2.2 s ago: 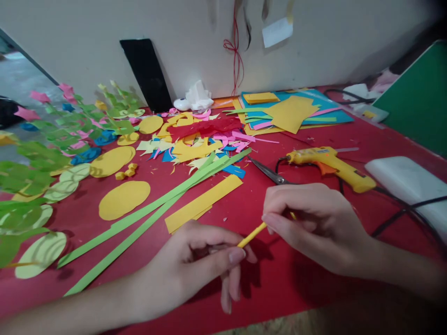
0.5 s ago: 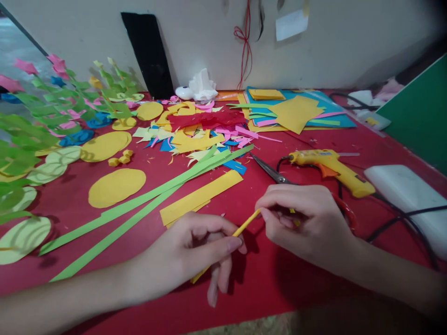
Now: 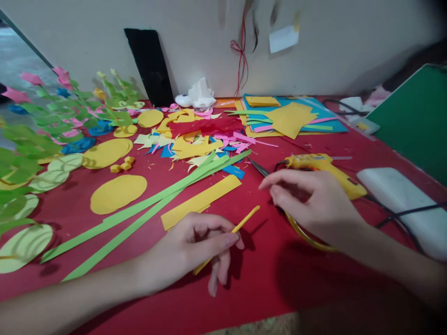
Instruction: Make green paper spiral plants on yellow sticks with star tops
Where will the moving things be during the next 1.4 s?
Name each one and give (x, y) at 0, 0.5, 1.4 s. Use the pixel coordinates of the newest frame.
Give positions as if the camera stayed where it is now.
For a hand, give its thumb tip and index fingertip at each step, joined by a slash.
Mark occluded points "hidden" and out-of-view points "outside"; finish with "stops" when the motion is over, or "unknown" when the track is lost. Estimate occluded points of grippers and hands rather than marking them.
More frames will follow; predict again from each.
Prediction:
thin yellow paper stick: (233, 232) (223, 232) (225, 225)
yellow hot glue gun: (325, 165) (323, 167) (334, 158)
left hand: (239, 237)/(239, 255) (226, 225)/(234, 246) (231, 229)/(235, 244)
right hand: (274, 194)/(266, 195) (338, 182)/(334, 179) (317, 189)/(329, 172)

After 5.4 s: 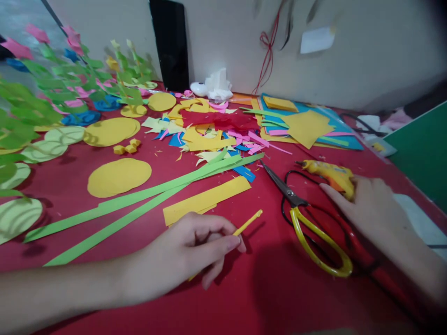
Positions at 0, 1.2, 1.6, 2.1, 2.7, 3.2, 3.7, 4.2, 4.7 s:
yellow hot glue gun: (335, 176) hidden hidden hidden (324, 172) stops
small yellow paper star: (131, 149) (130, 162) (133, 157) (280, 164) (266, 218) (263, 221) (258, 219) (259, 215) (261, 215)
left hand: (242, 239)/(241, 260) (240, 245)/(223, 274) (239, 245)/(226, 273) (242, 242)/(235, 269) (243, 242)/(235, 271) (239, 246)/(241, 266) (238, 246)/(241, 261) (240, 240)/(233, 276) (234, 242)/(224, 284)
right hand: (325, 183)/(348, 180) (154, 166)/(139, 161) (148, 162)/(146, 157) (284, 177)/(284, 157) (281, 224)/(270, 217) (278, 230)/(263, 219) (273, 223)/(259, 216) (281, 236)/(271, 208) (266, 240)/(257, 209)

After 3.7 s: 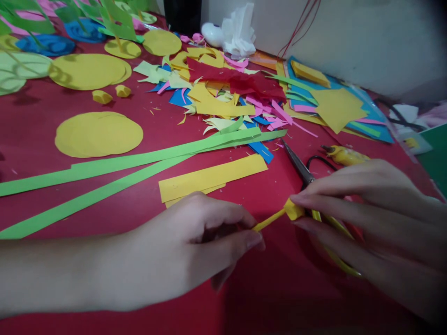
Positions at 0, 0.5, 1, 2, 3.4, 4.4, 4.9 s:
left hand: (256, 239)/(256, 255) (263, 233)/(248, 276) (253, 234)/(236, 285) (260, 236)/(241, 288) (254, 235)/(249, 284) (249, 231)/(238, 277) (250, 231)/(249, 267)
right hand: (307, 215)/(292, 204) (312, 232)/(317, 197) (295, 235)/(287, 195) (284, 220)/(275, 217) (285, 216)/(277, 217) (353, 196)/(355, 212) (328, 217)/(318, 192)

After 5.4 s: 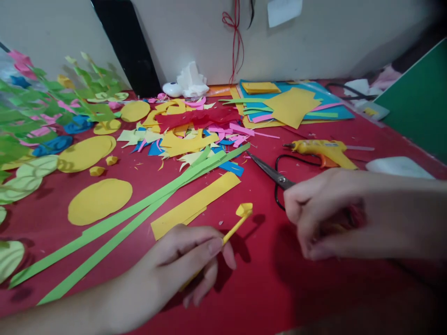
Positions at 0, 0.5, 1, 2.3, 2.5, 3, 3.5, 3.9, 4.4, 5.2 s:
right hand: (300, 242)/(301, 252) (321, 146)/(331, 161) (269, 226)/(267, 230) (268, 177)/(267, 180) (270, 170)/(263, 175) (271, 175)/(260, 175) (268, 181)/(263, 175) (263, 187)/(261, 180) (257, 197)/(247, 188) (262, 187)/(265, 190)

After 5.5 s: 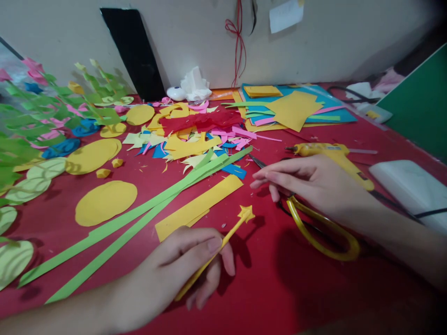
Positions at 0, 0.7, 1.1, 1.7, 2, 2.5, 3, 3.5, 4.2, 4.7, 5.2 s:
thin yellow paper stick: (222, 245) (213, 228) (208, 230) hidden (166, 207) (125, 175) (126, 175) (118, 174) stops
small yellow paper star: (246, 213) (225, 187) (218, 188) (189, 140) (164, 195) (124, 176) (124, 175) stops
long green paper strip: (135, 213) (135, 213) (135, 213) (135, 213) (135, 213) (135, 213) (135, 213) (137, 213) (138, 119) (225, 229) (206, 227)
left hand: (226, 240)/(230, 278) (216, 226)/(231, 248) (215, 223)/(227, 238) (222, 285)/(233, 311) outside outside outside outside (237, 298)/(257, 294) (128, 121)/(156, 123) (145, 139)/(159, 131)
right hand: (265, 176)/(255, 183) (256, 196)/(255, 199) (221, 224)/(221, 221) (214, 179)/(213, 178) (198, 192)/(197, 198) (142, 172)/(149, 165) (141, 172)/(147, 164) (169, 196)/(175, 192) (166, 126)/(172, 134) (212, 221)/(221, 222) (219, 247)/(227, 246)

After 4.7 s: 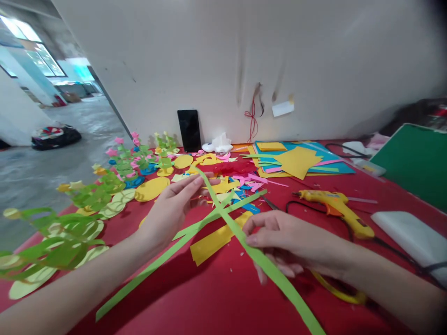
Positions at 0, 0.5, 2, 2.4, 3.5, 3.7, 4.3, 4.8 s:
long green paper strip: (248, 246) (235, 245) (271, 267) (278, 276) (288, 279) (285, 276) (276, 271) (272, 274)
left hand: (203, 178)/(211, 177) (207, 186)/(212, 181) (229, 243)/(239, 228) (234, 234)/(237, 233) (235, 241)/(243, 244) (231, 237)/(244, 242) (232, 239)/(241, 245) (234, 242)/(245, 246)
right hand: (242, 236)/(246, 239) (244, 259)/(248, 261) (246, 221)/(241, 221) (244, 231)/(238, 229) (237, 251)/(239, 248) (237, 253)/(237, 246) (243, 254)/(239, 245) (236, 258)/(238, 251)

